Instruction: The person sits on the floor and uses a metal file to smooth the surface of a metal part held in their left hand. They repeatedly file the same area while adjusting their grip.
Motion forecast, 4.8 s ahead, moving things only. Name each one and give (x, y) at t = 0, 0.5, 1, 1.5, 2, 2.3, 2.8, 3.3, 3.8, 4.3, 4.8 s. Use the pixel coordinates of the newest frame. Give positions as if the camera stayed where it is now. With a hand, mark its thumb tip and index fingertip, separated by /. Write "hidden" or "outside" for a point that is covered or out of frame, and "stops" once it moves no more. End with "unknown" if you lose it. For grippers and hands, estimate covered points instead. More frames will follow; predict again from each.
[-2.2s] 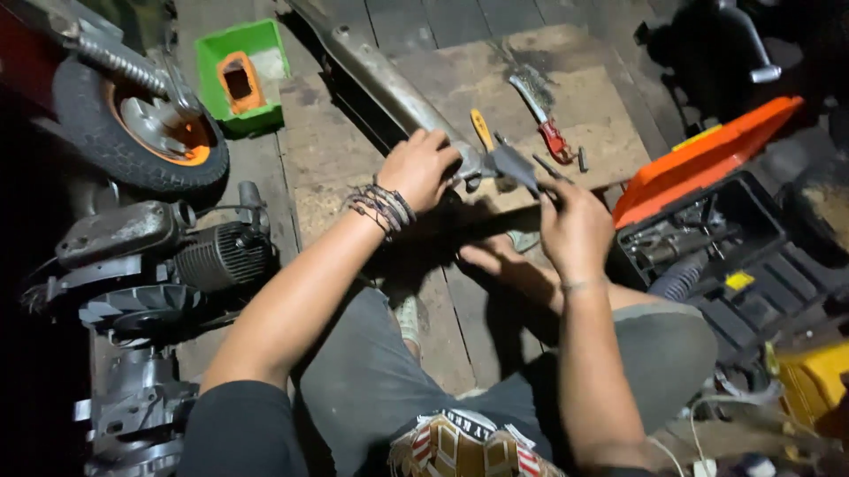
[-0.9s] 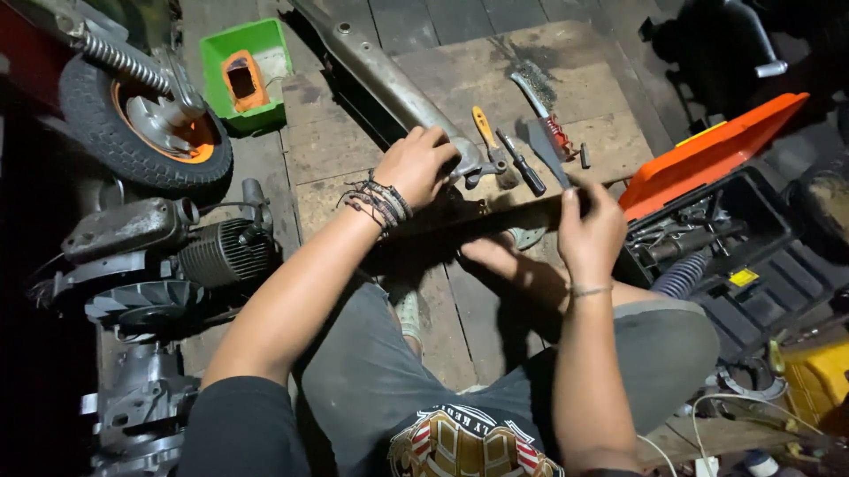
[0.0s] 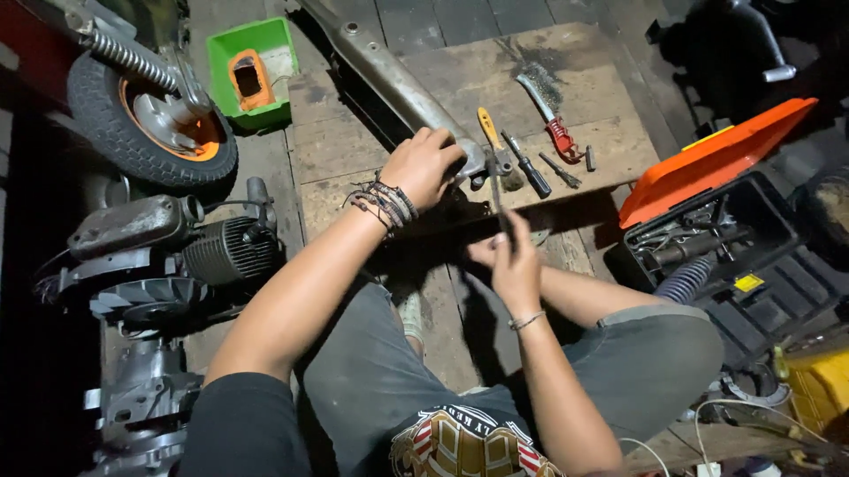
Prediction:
flat dark grey file: (497, 195) (496, 195) (500, 194) (506, 191) (509, 182) (498, 183) (501, 179) (487, 188) (490, 212) (480, 204) (499, 183)
right hand: (504, 238)/(505, 210) (504, 236)/(505, 206) (507, 234)/(507, 205) (510, 231)/(514, 200) (512, 231)/(517, 201) (501, 230)/(502, 205) (497, 222)/(508, 191) (485, 227)/(489, 204) (485, 255)/(490, 231) (477, 253)/(489, 224) (488, 232)/(501, 209)

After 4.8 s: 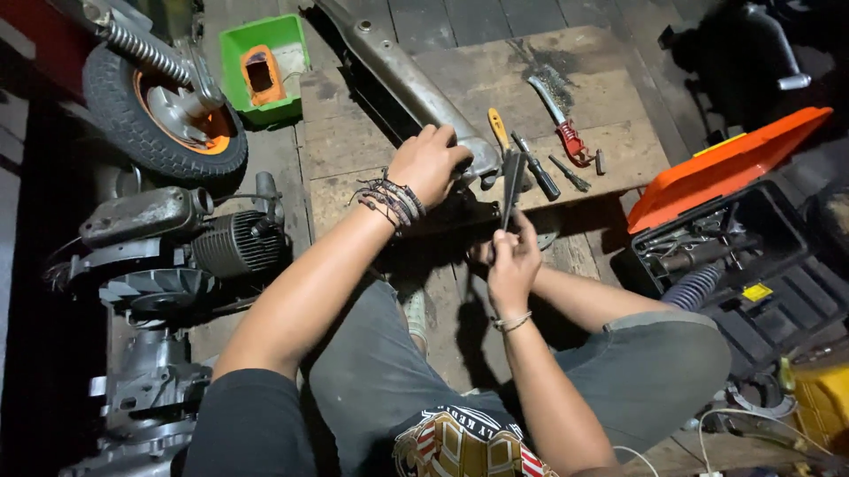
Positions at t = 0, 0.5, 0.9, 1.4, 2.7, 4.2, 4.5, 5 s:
flat dark grey file: (511, 186) (509, 159) (503, 152) (502, 167) stops
right hand: (498, 234)/(512, 211) (496, 201)/(510, 170) (490, 189)/(508, 159) (492, 207)/(509, 175) (502, 202)/(515, 171) (492, 210)/(507, 176) stops

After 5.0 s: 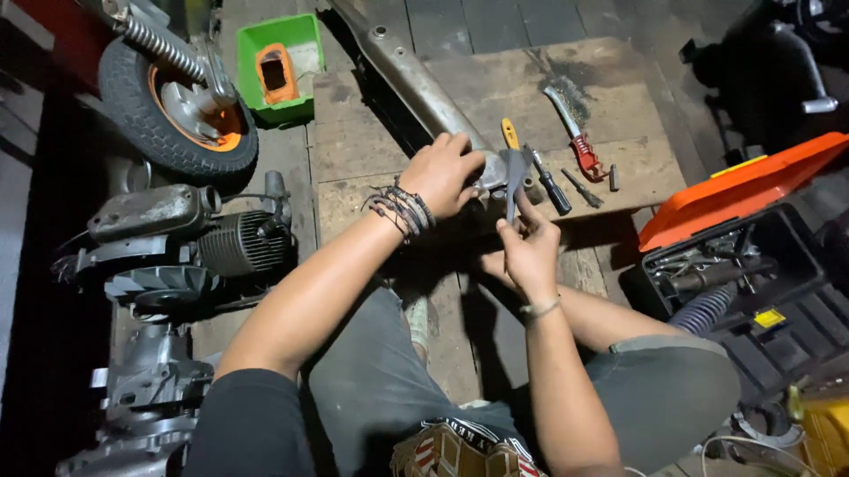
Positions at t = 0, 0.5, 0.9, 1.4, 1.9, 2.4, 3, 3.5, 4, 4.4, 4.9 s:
flat dark grey file: (515, 179) (520, 183) (518, 177) (518, 165) (520, 163) (550, 185) (518, 178) (514, 184) (514, 187) (514, 178) (514, 190)
right hand: (498, 222)/(520, 187) (515, 244)/(525, 201) (508, 242)/(514, 200) (509, 227)/(515, 186) (508, 229)/(516, 185) (533, 236)/(558, 194) (510, 245)/(516, 200) (505, 252)/(511, 208) (508, 248)/(511, 204) (504, 246)/(511, 202) (500, 256)/(507, 215)

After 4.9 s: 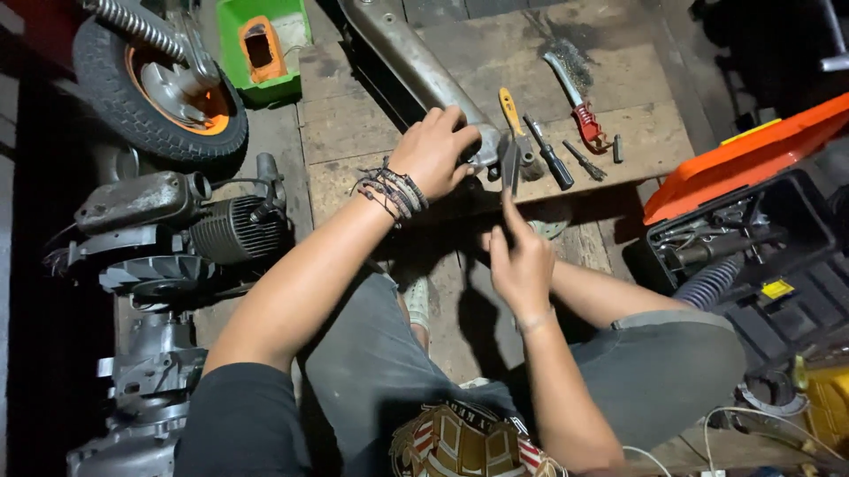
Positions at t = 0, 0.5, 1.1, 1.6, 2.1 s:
flat dark grey file: (511, 164) (526, 161) (524, 150) (553, 152) (522, 166)
right hand: (497, 235)/(504, 191) (517, 217)/(531, 174) (507, 186)/(520, 143) (530, 200)/(561, 170) (511, 214)/(534, 182)

